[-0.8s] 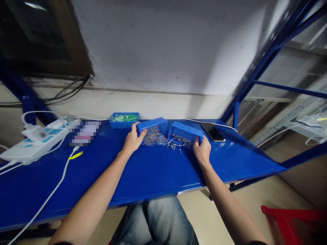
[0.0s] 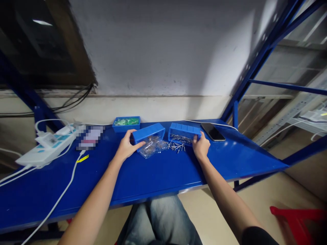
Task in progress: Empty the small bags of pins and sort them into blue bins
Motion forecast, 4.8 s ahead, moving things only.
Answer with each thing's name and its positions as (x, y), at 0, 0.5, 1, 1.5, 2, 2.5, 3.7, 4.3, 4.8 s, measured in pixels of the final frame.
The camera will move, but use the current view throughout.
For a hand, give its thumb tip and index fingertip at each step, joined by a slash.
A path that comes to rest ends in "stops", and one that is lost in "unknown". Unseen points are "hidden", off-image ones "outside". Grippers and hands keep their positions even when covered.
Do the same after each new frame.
blue plastic bin: (148, 133) (153, 134) (151, 134) (147, 132) (146, 134) (141, 138) (156, 119) (157, 120) (154, 121)
blue plastic bin: (184, 133) (185, 133) (185, 132) (186, 133) (187, 135) (187, 137) (180, 121) (180, 121) (177, 120)
left hand: (144, 142)/(137, 132) (148, 143)/(140, 131) (147, 144)/(139, 132) (144, 141)/(133, 134) (143, 141)/(133, 133) (140, 142)/(130, 138) (158, 121)/(147, 112) (153, 124)/(155, 124) (129, 119)/(125, 114)
right hand: (197, 135)/(199, 131) (197, 135)/(199, 130) (197, 136)/(199, 130) (198, 137)/(200, 131) (197, 139)/(196, 134) (197, 144)/(198, 135) (189, 122)/(194, 120) (189, 122)/(191, 122) (183, 124)/(189, 118)

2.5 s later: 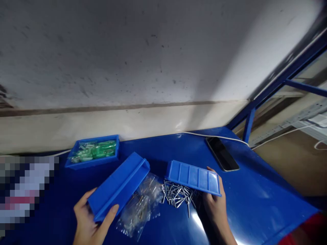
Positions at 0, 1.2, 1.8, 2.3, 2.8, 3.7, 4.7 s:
blue plastic bin: (119, 186) (144, 149) (146, 143) (142, 145) stops
blue plastic bin: (193, 178) (181, 144) (179, 141) (175, 139) stops
blue plastic bin: (94, 152) (94, 152) (94, 152) (96, 153) (95, 152) (75, 208) (73, 218)
large bunch of green bags: (94, 150) (94, 150) (94, 150) (94, 150) (96, 149) (92, 181) (96, 179)
left hand: (116, 204)/(98, 191) (147, 154)/(128, 140) (139, 154)/(142, 150) (96, 155)/(89, 142) (83, 167)/(75, 162) (95, 191)/(96, 171) (98, 193)/(97, 170)
right hand: (206, 188)/(207, 171) (194, 147)/(198, 139) (193, 144)/(194, 141) (184, 146)/(191, 134) (184, 149)/(192, 136) (173, 165)/(175, 151) (165, 171)/(164, 162)

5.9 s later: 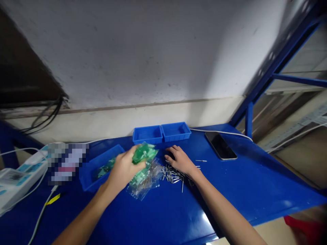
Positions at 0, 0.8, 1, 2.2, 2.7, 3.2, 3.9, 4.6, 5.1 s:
blue plastic bin: (102, 169) (102, 169) (102, 169) (102, 169) (102, 169) (102, 169) (102, 169) (101, 164) (115, 138)
large bunch of green bags: (144, 157) (147, 177) (144, 178) stops
small handful of green bags: (106, 168) (106, 168) (106, 168) (99, 161) (135, 161) hidden hidden hidden hidden
small handful of green bags: hidden hidden hidden hidden hidden (107, 166) (98, 157) hidden hidden
left hand: (140, 158)/(140, 147) (154, 167)/(153, 151) (133, 151)/(135, 144) (101, 155)/(102, 152) (137, 157)/(140, 153) (108, 166)/(113, 157) (101, 159)/(99, 151) (112, 175)/(112, 167) (120, 145)/(124, 143)
right hand: (166, 155)/(165, 151) (155, 163)/(154, 155) (155, 163)/(155, 156) (155, 164)/(155, 156) (156, 163)/(155, 156) (157, 164)/(155, 156) (157, 161)/(155, 155) (159, 157)/(157, 152) (157, 139)/(163, 130)

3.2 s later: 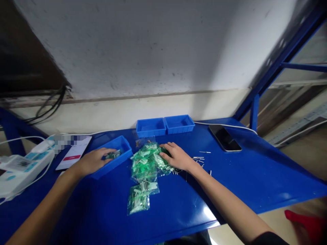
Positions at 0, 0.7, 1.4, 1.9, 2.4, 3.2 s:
blue plastic bin: (110, 157) (110, 157) (106, 152) (119, 129) stops
large bunch of green bags: (147, 169) (147, 169) (147, 169) (147, 169) (147, 169) (145, 162)
small handful of green bags: (112, 155) (104, 145) hidden hidden hidden hidden
left hand: (114, 155)/(118, 147) (106, 147)/(104, 140) (117, 163)/(117, 155) (124, 136)/(128, 135) (134, 150)/(133, 133) (147, 180)/(147, 171)
right hand: (161, 153)/(159, 146) (162, 151)/(160, 146) (164, 147)/(161, 142) (161, 131)/(167, 122) (167, 131)/(169, 125) (151, 152)/(149, 150)

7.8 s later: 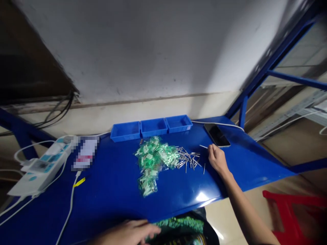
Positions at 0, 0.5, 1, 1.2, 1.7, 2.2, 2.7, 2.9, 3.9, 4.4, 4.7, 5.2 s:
single metal pin: (204, 147) (163, 134) (146, 127) (143, 133) (149, 134) (146, 133) (182, 123) stops
small green pin bag: hidden hidden hidden hidden hidden hidden hidden hidden (152, 129) (147, 124) (150, 122) (142, 126)
right hand: (208, 146)/(210, 154) (168, 127)/(171, 137) (152, 117)/(150, 118) (147, 123)/(145, 123) (153, 115)/(153, 123) (150, 120)/(150, 124) (183, 109)/(185, 119) (185, 108)/(185, 115) (155, 119)/(157, 124) (151, 121)/(150, 124) (153, 117)/(150, 122) (152, 124)/(142, 120)

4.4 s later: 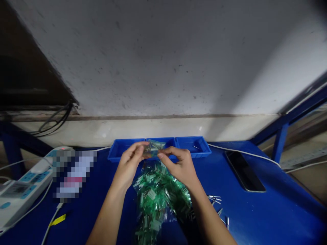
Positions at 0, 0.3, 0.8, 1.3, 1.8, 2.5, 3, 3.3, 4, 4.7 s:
small green pin bag: (154, 149) (158, 147) (147, 153) (155, 147) (146, 151) (133, 154) stops
small clear pin bag: hidden hidden hidden hidden hidden (143, 168) (146, 166) (146, 169) (144, 176) hidden
left hand: (143, 146)/(147, 143) (147, 153)/(156, 153) (142, 152)/(146, 161) (142, 155)/(153, 150) (141, 163)/(142, 162) (140, 168)/(139, 166) (141, 170)/(141, 167) (147, 169)/(142, 166) (138, 175)/(139, 166) (134, 181)/(133, 180)
right hand: (160, 155)/(158, 157) (163, 148)/(158, 153) (161, 158)/(149, 153) (161, 149)/(154, 156) (160, 173)/(148, 162) (169, 227)/(169, 236) (170, 229)/(167, 230) (168, 230)/(165, 233) (148, 187)/(151, 172) (155, 184)/(151, 184)

